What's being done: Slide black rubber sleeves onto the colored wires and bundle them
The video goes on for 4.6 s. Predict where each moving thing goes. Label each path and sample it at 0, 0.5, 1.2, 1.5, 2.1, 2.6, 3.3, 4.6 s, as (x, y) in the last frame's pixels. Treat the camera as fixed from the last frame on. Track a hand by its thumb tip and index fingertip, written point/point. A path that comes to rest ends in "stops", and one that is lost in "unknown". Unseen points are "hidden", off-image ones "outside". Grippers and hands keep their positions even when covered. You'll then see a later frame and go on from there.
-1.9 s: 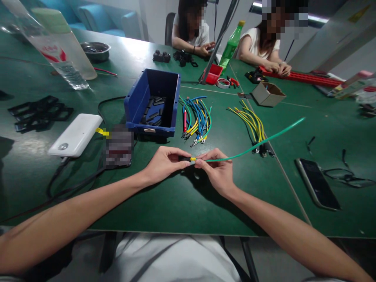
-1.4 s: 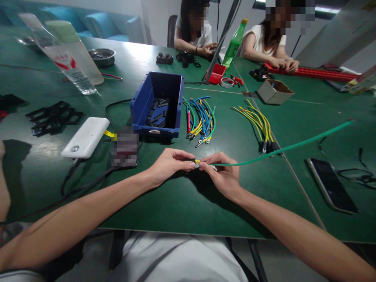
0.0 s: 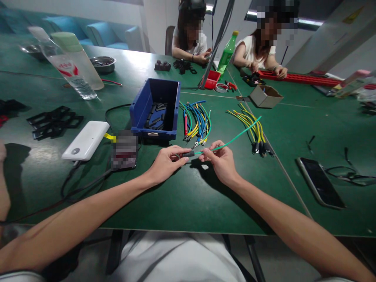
green wire: (231, 141) (231, 142) (233, 142) (233, 141) (232, 141) (232, 141) (230, 135) (243, 125)
black rubber sleeve: (189, 154) (190, 155) (191, 156) (192, 157) (191, 156) (191, 156) (193, 156) (210, 144)
left hand: (189, 159)/(193, 151) (190, 159)/(191, 152) (191, 161)/(192, 153) (191, 161)/(192, 154) (190, 160)/(193, 154) (188, 160)/(193, 154) (192, 161)/(193, 156) (164, 119)/(167, 116)
right hand: (204, 150)/(211, 149) (204, 151)/(211, 151) (203, 151)/(210, 151) (203, 152)/(210, 151) (203, 152)/(209, 151) (202, 151)/(209, 151) (201, 153)/(208, 143) (216, 143)/(234, 125)

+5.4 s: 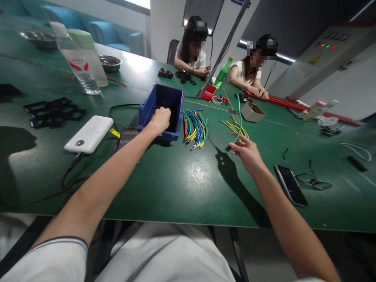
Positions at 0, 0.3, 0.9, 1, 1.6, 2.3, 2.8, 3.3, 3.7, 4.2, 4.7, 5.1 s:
green wire: (240, 121) (245, 129) (244, 130) (244, 130) (241, 129) hidden hidden hidden hidden hidden hidden hidden
blue wire: hidden hidden hidden hidden hidden (203, 123) (212, 107) (225, 132) (235, 138) (241, 147) (239, 152) (235, 152)
black rubber sleeve: (228, 148) (246, 153) hidden hidden hidden hidden hidden hidden hidden hidden hidden hidden
black rubber sleeve: hidden hidden hidden hidden hidden hidden hidden hidden (177, 102) (188, 154) stops
left hand: (166, 120)/(167, 117) (165, 120)/(167, 118) (166, 120)/(167, 119) (166, 120)/(167, 119) (166, 120)/(168, 119) (167, 121)/(169, 119) (167, 120)/(168, 118) (166, 115)/(168, 116) (179, 103)/(178, 100) (192, 157)/(194, 155) stops
right hand: (230, 144)/(232, 134) (247, 150)/(247, 142) (251, 149)/(249, 143) unknown

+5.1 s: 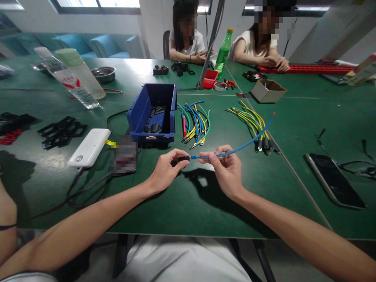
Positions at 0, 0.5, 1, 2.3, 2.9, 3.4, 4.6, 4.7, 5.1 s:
blue wire: (239, 149) (227, 146) (226, 144) (225, 144) (217, 143) (221, 141) (224, 140) (224, 140) (229, 142)
black rubber sleeve: (184, 158) (181, 158) (181, 156) (188, 158) (190, 158) (191, 157) (190, 158) (190, 159) (191, 161)
right hand: (211, 154)/(217, 156) (207, 153)/(212, 152) (205, 154)/(210, 152) (202, 154)/(208, 153) (202, 153)/(208, 151) (204, 152)/(209, 151) (204, 152)/(208, 150) stops

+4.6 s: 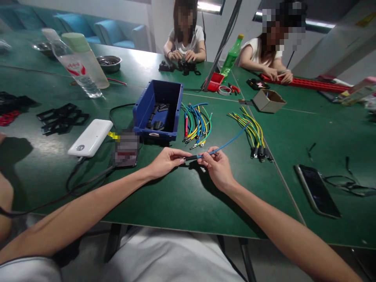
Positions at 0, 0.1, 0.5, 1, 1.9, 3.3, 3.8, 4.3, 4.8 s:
blue wire: (226, 145) (226, 145) (231, 148) (233, 150) (232, 135) (251, 124) stops
black rubber sleeve: (191, 158) (191, 159) (191, 161) (190, 161) (204, 156) (261, 149) hidden hidden hidden
left hand: (187, 163)/(193, 157) (187, 162)/(193, 157) (185, 164)/(193, 160) (190, 165)/(192, 159) (163, 119)/(167, 116) (166, 118)/(166, 117) unknown
right hand: (205, 154)/(208, 153) (205, 154)/(208, 153) (202, 155)/(207, 154) (201, 155)/(206, 155) (204, 156)/(210, 138) (260, 145)/(262, 137) (218, 126)/(219, 136) (204, 134)/(208, 143) (199, 134)/(205, 139)

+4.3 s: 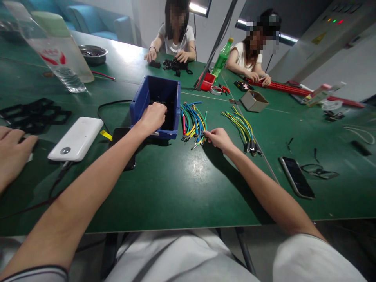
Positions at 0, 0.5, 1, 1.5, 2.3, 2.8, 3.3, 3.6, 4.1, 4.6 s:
yellow-green striped wire: (204, 125) (203, 124) (231, 123) (241, 131) (253, 131) (251, 130) (238, 133) (241, 132) (238, 133) (237, 134)
black rubber sleeve: hidden (181, 135) (185, 159) stops
left hand: (165, 116)/(166, 114) (185, 138)/(185, 132) (192, 164)/(190, 159) stops
right hand: (203, 132)/(207, 141) (198, 132)/(204, 137) (217, 138)/(220, 140) (219, 147)/(223, 148) (219, 151)/(225, 151) (218, 151)/(224, 151) (217, 148)/(219, 148) (215, 149)/(218, 149) (212, 150)/(216, 151) (211, 151)/(215, 151)

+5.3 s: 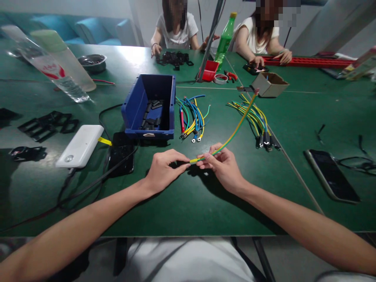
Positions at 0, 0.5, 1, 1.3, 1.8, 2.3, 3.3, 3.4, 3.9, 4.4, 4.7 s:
yellow-green striped wire: (236, 131) (236, 131) (242, 130) (243, 131) (243, 131) (232, 124) (268, 110) (277, 105) (322, 105) (273, 106) (266, 110)
black rubber sleeve: (183, 162) (184, 163) (187, 160) (188, 159) (189, 158) (193, 157) (231, 155) (239, 153) (274, 144) (271, 141) hidden
left hand: (190, 165)/(191, 163) (191, 167)/(191, 162) (190, 165)/(191, 157) (190, 163)/(190, 157) (190, 163)/(190, 156) (189, 161)/(193, 156) (163, 119)/(165, 115) (161, 120)/(165, 115) (162, 116)/(167, 110) (162, 115)/(167, 114) (162, 115)/(167, 117)
right hand: (206, 155)/(211, 153) (203, 157)/(209, 155) (205, 154)/(211, 153) (207, 153)/(211, 153) (207, 152)/(213, 152) (207, 147)/(209, 142) (236, 148)/(239, 135) (243, 149)/(245, 135) (278, 137)/(287, 125) (271, 136)/(276, 123) (269, 132)/(271, 121)

